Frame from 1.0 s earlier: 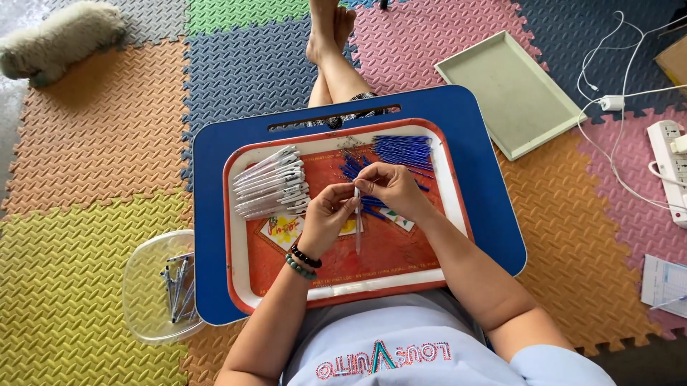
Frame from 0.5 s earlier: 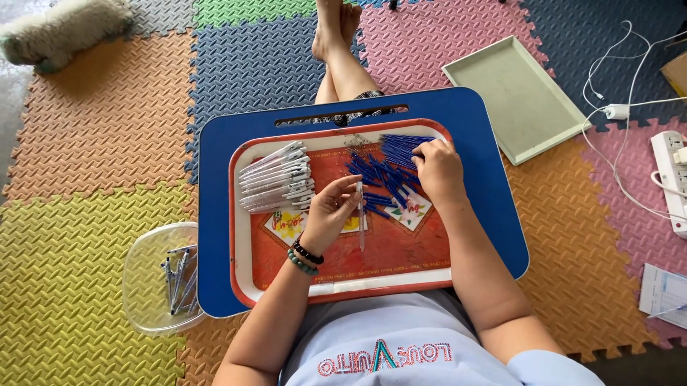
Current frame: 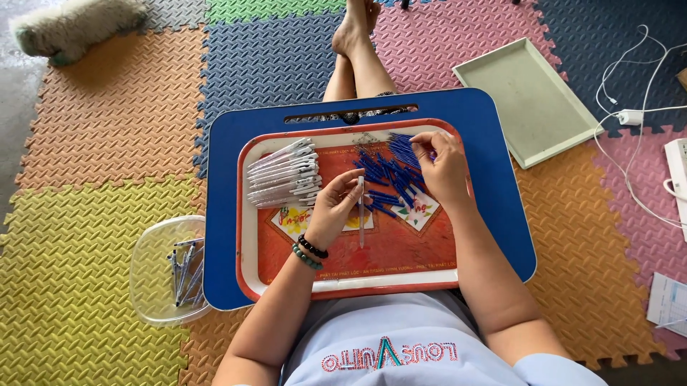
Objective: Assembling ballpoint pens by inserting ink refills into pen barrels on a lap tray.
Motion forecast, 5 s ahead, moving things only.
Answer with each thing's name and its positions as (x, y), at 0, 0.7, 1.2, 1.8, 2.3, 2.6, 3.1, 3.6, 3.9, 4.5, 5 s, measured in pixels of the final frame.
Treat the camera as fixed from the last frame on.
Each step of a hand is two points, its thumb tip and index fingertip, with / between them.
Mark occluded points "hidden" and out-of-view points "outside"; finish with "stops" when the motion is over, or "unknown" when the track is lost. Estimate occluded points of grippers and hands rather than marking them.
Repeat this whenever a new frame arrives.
translucent white pen barrel: (362, 212) (360, 213) (368, 226) (362, 213) (360, 214) (359, 214) (364, 218) stops
thin blue ink refill: (421, 149) (386, 165) (384, 186) hidden hidden hidden hidden hidden hidden hidden hidden
left hand: (358, 186)/(360, 169) (357, 189)/(361, 172) (376, 203)/(381, 187) (358, 189)/(362, 170) (357, 189)/(358, 170) (359, 190)/(360, 172) (366, 195)/(368, 178) (372, 201)/(374, 185) (372, 199)/(373, 184) (368, 195)/(371, 187) (369, 194)/(368, 187)
right hand: (411, 146)/(412, 146) (408, 144)/(403, 149) (391, 156)/(401, 143) (390, 169)/(389, 164) (374, 176)/(374, 173) (376, 176)/(377, 170) (381, 167)/(378, 159) (379, 174)/(378, 158) (376, 175)/(375, 160) (373, 180)/(373, 156) (372, 180)/(370, 150)

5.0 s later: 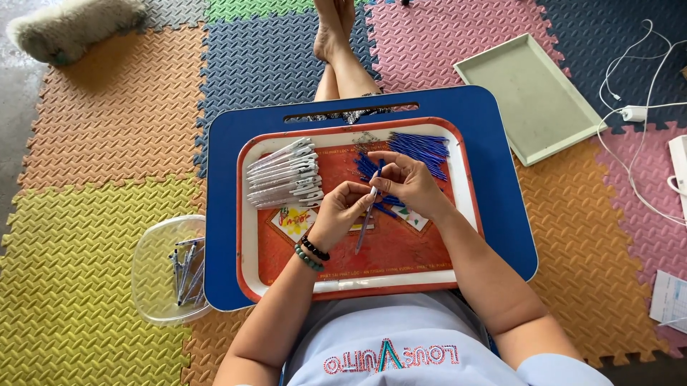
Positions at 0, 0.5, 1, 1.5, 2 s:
right hand: (372, 181)/(371, 151) (377, 173)/(375, 147) (380, 169)/(381, 144) (379, 174)/(383, 143) (378, 172)/(378, 150)

